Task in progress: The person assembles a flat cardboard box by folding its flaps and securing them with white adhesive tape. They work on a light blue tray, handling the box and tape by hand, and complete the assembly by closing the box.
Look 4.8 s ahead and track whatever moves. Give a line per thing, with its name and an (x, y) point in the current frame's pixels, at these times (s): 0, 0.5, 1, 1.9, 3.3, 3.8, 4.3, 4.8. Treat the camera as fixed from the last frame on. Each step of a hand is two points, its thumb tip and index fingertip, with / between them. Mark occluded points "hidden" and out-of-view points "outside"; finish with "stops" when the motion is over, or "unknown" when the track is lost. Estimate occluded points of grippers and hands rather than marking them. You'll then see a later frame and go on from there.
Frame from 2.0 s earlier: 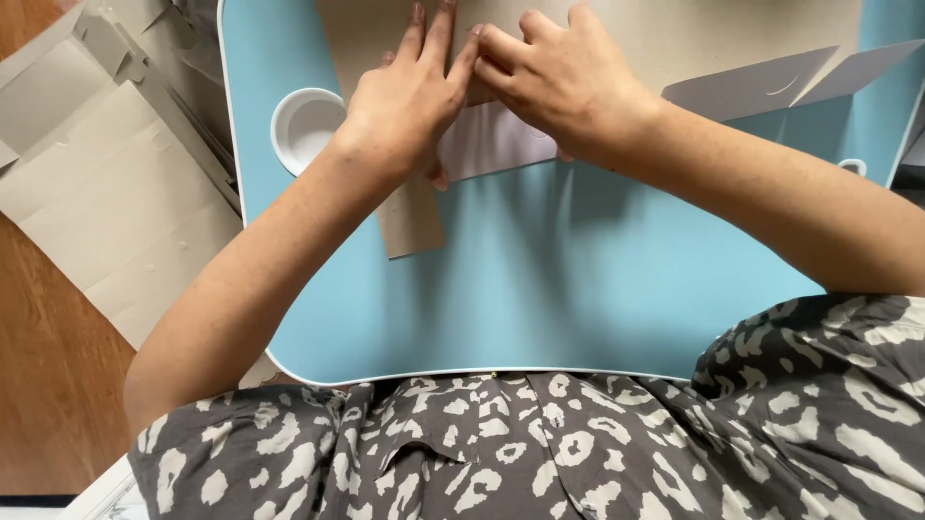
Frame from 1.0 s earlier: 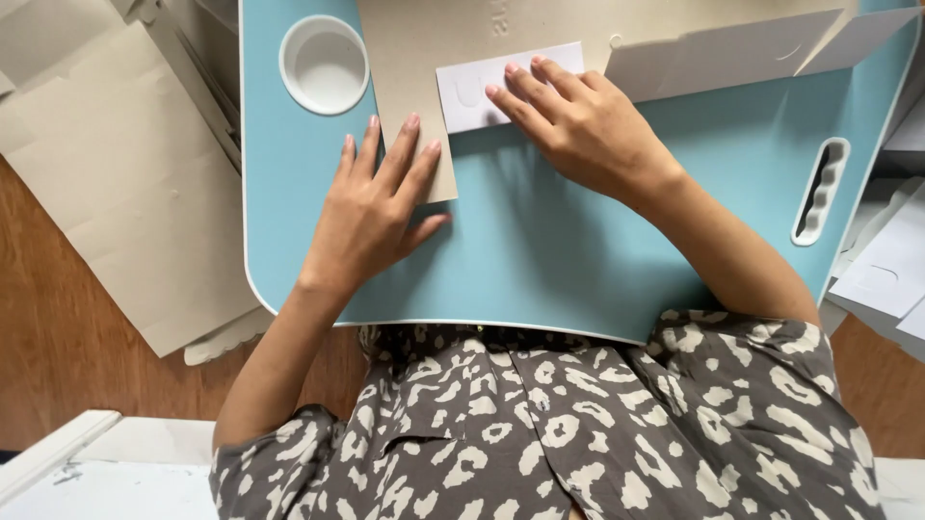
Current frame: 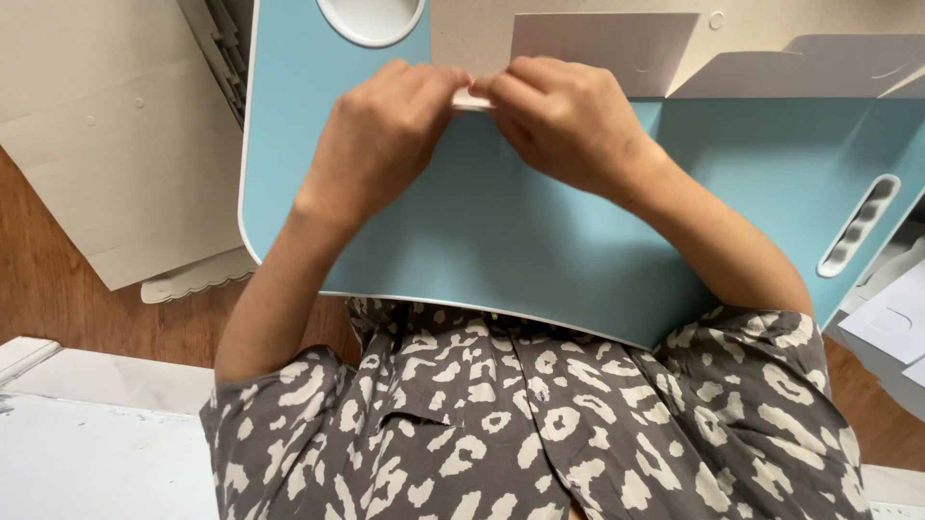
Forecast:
die-cut cardboard box blank, brown and white: (694, 29) (688, 55) (676, 61) (667, 75) (682, 181) (686, 195) (702, 199) (702, 202)
left hand: (447, 96)/(453, 87) (454, 102)/(458, 35) (458, 140)/(438, 45) (432, 156)/(429, 114) (493, 121)/(485, 53) (489, 123)/outside (490, 62)/(489, 60) (475, 127)/(482, 108)
right hand: (492, 97)/(487, 90) (487, 108)/(477, 59) (470, 145)/(468, 88) (485, 152)/(454, 95) (530, 70)/outside (516, 87)/outside (547, 74)/(530, 53) (531, 125)/(527, 87)

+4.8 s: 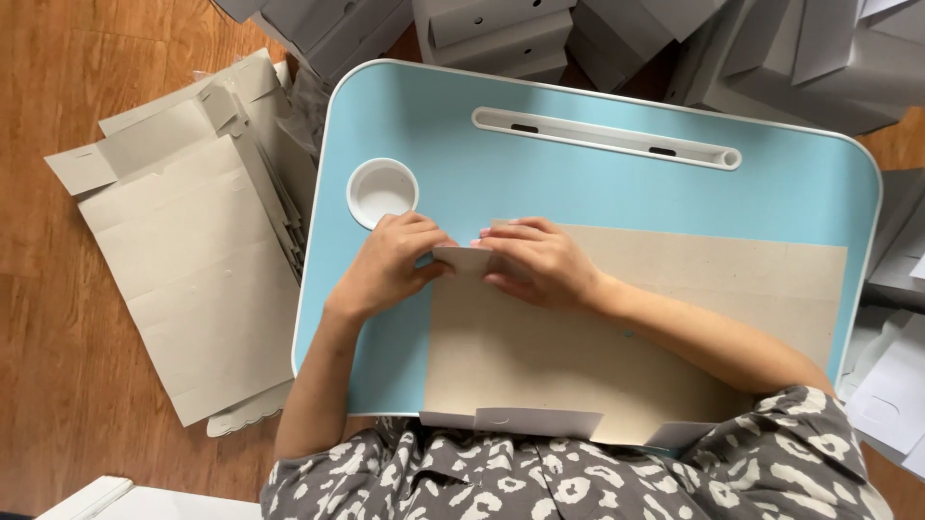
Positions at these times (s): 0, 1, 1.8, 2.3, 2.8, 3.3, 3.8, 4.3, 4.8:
die-cut cardboard box blank, brown and white: (624, 337) (611, 304) (618, 310) (614, 313) (625, 312) (642, 292) (626, 293) (618, 289) (607, 286)
left hand: (446, 268)/(448, 256) (441, 199)/(454, 199) (445, 229)/(457, 222) (438, 231)/(445, 214) (425, 232)/(452, 213) (436, 214)/(437, 200) (450, 149)/(450, 143) (487, 201)/(514, 150) (486, 213)/(516, 163)
right hand: (484, 271)/(478, 246) (499, 230)/(462, 218) (501, 237)/(470, 234) (506, 231)/(473, 218) (514, 231)/(499, 227) (535, 240)/(543, 137) (523, 236)/(561, 145) (564, 210)/(534, 150) (578, 231)/(557, 199)

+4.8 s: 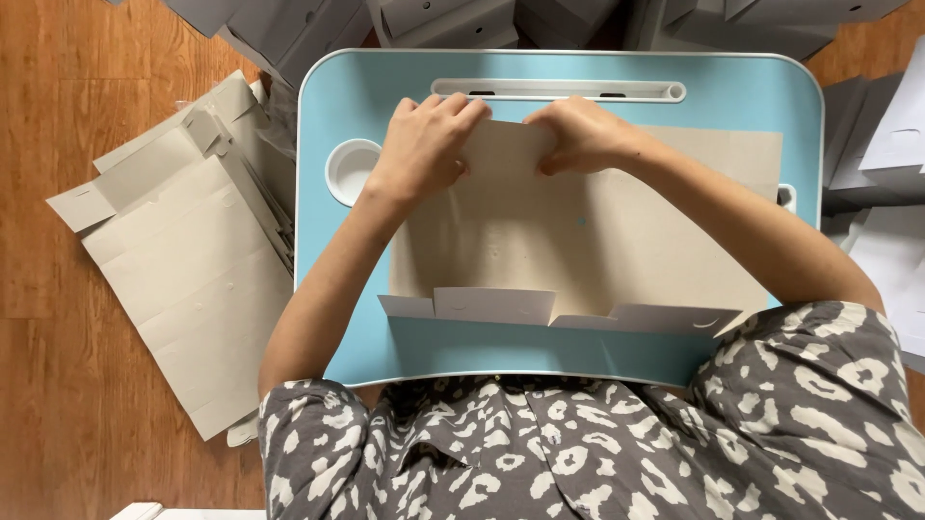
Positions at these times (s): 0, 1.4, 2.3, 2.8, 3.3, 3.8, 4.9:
die-cut cardboard box blank, brown and white: (584, 224) (591, 202) (582, 236) (580, 243) (595, 240) (578, 253) (547, 243)
left hand: (459, 174)/(478, 116) (478, 221)/(489, 183) (476, 184)/(479, 182) (463, 201)/(472, 196) (467, 203)/(469, 210) (447, 211)/(437, 218) (409, 176)/(385, 174)
right hand: (548, 175)/(524, 148) (538, 206)/(526, 189) (498, 208)/(507, 185) (484, 197)/(480, 192) (498, 203)/(508, 199) (517, 221)/(527, 208) (552, 160)/(534, 153)

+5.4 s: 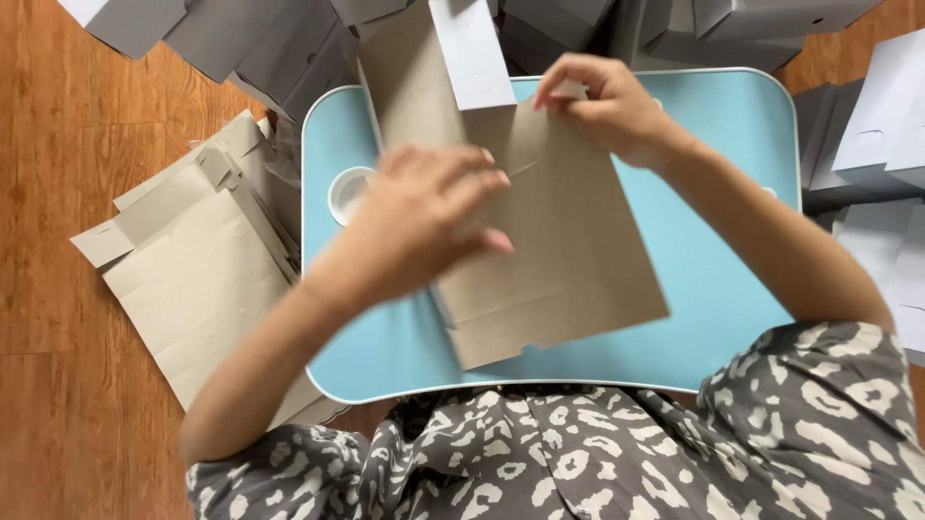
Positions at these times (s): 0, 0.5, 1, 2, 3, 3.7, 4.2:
left hand: (507, 247)/(502, 178) (565, 347)/(531, 234) (504, 272)/(502, 250) (525, 274)/(520, 228) (508, 261)/(510, 241) (509, 265)/(493, 235) (500, 312)/(485, 220)
right hand: (545, 102)/(540, 108) (567, 225)/(575, 183) (539, 239)/(531, 240) (516, 196)/(521, 175) (537, 233)/(506, 178) (474, 204)/(467, 198) (540, 211)/(510, 189)

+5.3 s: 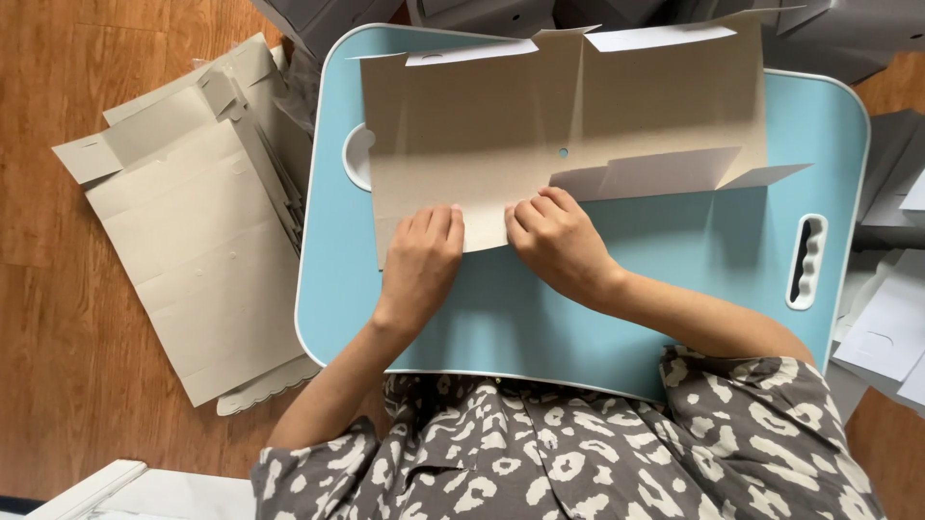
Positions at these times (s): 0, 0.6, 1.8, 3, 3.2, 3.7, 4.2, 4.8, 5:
die-cut cardboard box blank, brown and white: (564, 133) (567, 136) (567, 128) (575, 117) (575, 118) (574, 116) (579, 121) (594, 131) (594, 134)
left hand: (440, 228)/(453, 216) (446, 229)/(453, 211) (481, 219)/(474, 141) (459, 213)/(475, 123) (447, 210)/(482, 113) (435, 214)/(472, 119) (423, 303)/(416, 212) (401, 212)/(412, 193) (400, 204)/(412, 191)
right hand: (517, 222)/(520, 216) (534, 218)/(535, 208) (511, 217)/(503, 203) (531, 204)/(508, 146) (548, 194)/(520, 156) (499, 173)/(492, 170) (507, 184)/(515, 167) (525, 174)/(520, 163) (527, 175)/(519, 167)

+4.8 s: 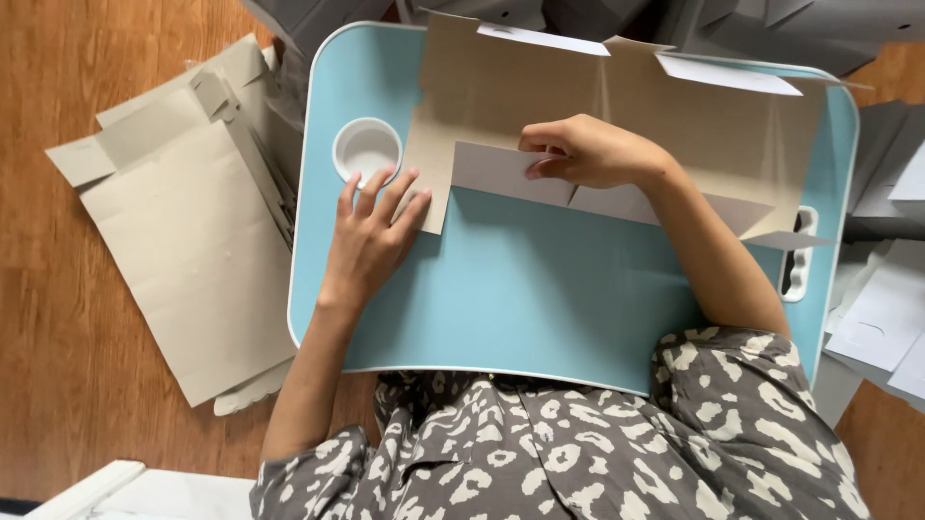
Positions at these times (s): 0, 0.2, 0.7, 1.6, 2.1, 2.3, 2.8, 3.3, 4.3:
die-cut cardboard box blank, brown and white: (607, 130) (607, 133) (607, 134) (613, 133) (614, 143) (619, 144) (620, 150) (620, 156) (617, 158)
left hand: (416, 211)/(427, 193) (415, 204)/(427, 191) (403, 190)/(419, 191) (439, 187)/(449, 146) (440, 191)/(463, 96) (446, 194)/(451, 88) (442, 206)/(454, 98) (423, 202)/(447, 103) (385, 161)/(396, 109)
right hand: (538, 172)/(533, 162) (539, 174)/(532, 166) (532, 181)/(531, 173) (528, 180)/(552, 163) (506, 161)/(492, 151) (466, 194)/(461, 183) (468, 212)/(449, 195) (471, 215)/(454, 202) (463, 233)/(445, 219)

